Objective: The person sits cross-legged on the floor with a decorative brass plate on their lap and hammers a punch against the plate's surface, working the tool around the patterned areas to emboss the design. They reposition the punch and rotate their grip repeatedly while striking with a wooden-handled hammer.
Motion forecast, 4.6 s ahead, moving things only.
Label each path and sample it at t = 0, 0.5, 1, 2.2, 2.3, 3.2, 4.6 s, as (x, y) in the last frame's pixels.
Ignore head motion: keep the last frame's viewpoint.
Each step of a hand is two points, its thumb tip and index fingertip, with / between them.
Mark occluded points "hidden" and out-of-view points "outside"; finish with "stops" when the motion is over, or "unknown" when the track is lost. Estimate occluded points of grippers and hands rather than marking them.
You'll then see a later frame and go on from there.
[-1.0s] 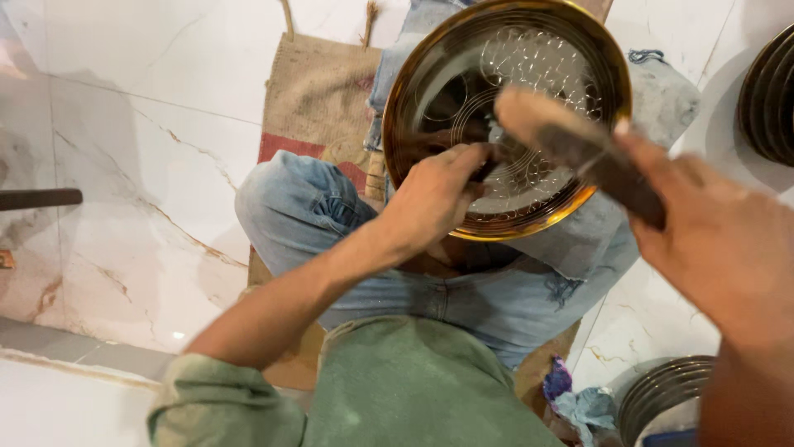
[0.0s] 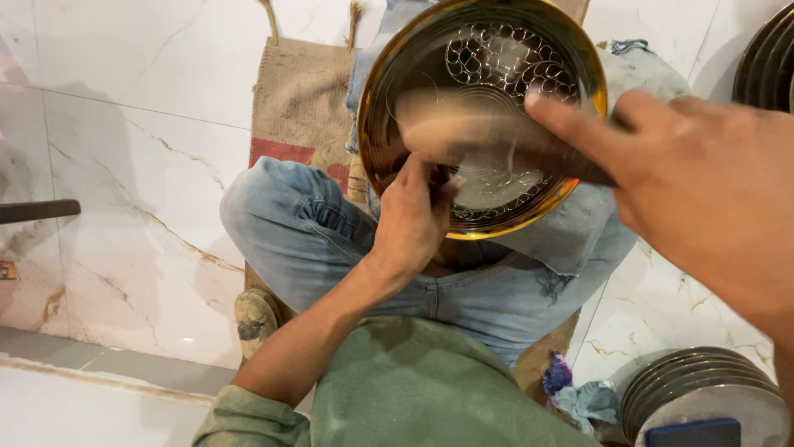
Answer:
wooden striking bat: (527, 143) (614, 201) (593, 284) (534, 146) (550, 107) (608, 144) (477, 109)
small metal punch: (437, 178) (503, 184) (502, 183) (438, 179) (451, 173) (384, 167) (401, 160)
left hand: (459, 180)/(444, 149) (483, 206)/(513, 173) (499, 209)/(534, 172) (459, 186)/(444, 158) (465, 186)/(456, 160) (410, 176)/(384, 151) (423, 171)/(405, 158)
right hand: (587, 162)/(571, 66) (601, 245)/(675, 193) (544, 295)/(617, 272) (591, 174)/(581, 78) (609, 199)/(573, 109) (563, 202)/(644, 141) (540, 163)/(487, 62)

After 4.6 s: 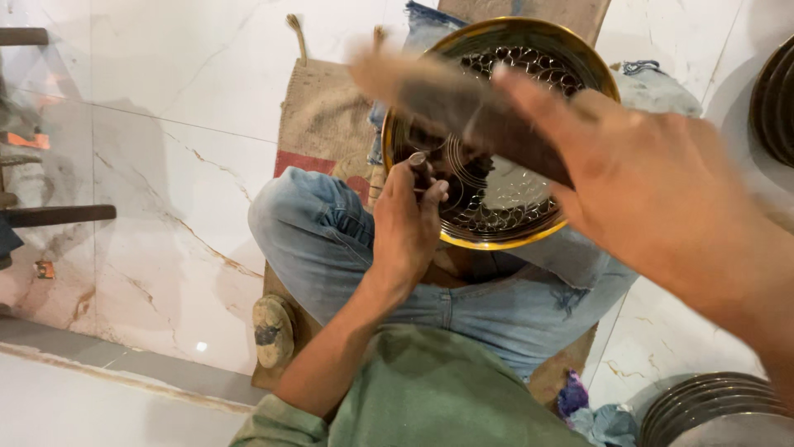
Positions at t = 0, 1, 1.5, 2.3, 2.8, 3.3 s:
wooden striking bat: (496, 124) (706, 152) (495, 155) (544, 160) (583, 169) (624, 206)
small metal punch: (421, 173) (456, 166) (414, 195) (414, 206) (449, 193) (515, 192)
left hand: (441, 184)/(425, 170) (461, 190)/(458, 149) (442, 198)/(422, 189) (439, 199)/(419, 195) (465, 195)/(453, 180) (499, 217)/(517, 190)
right hand: (557, 176)/(506, 81) (628, 221)/(720, 165) (563, 179)/(474, 111) (548, 179)/(447, 125) (620, 189)/(538, 106) (612, 255)/(678, 195)

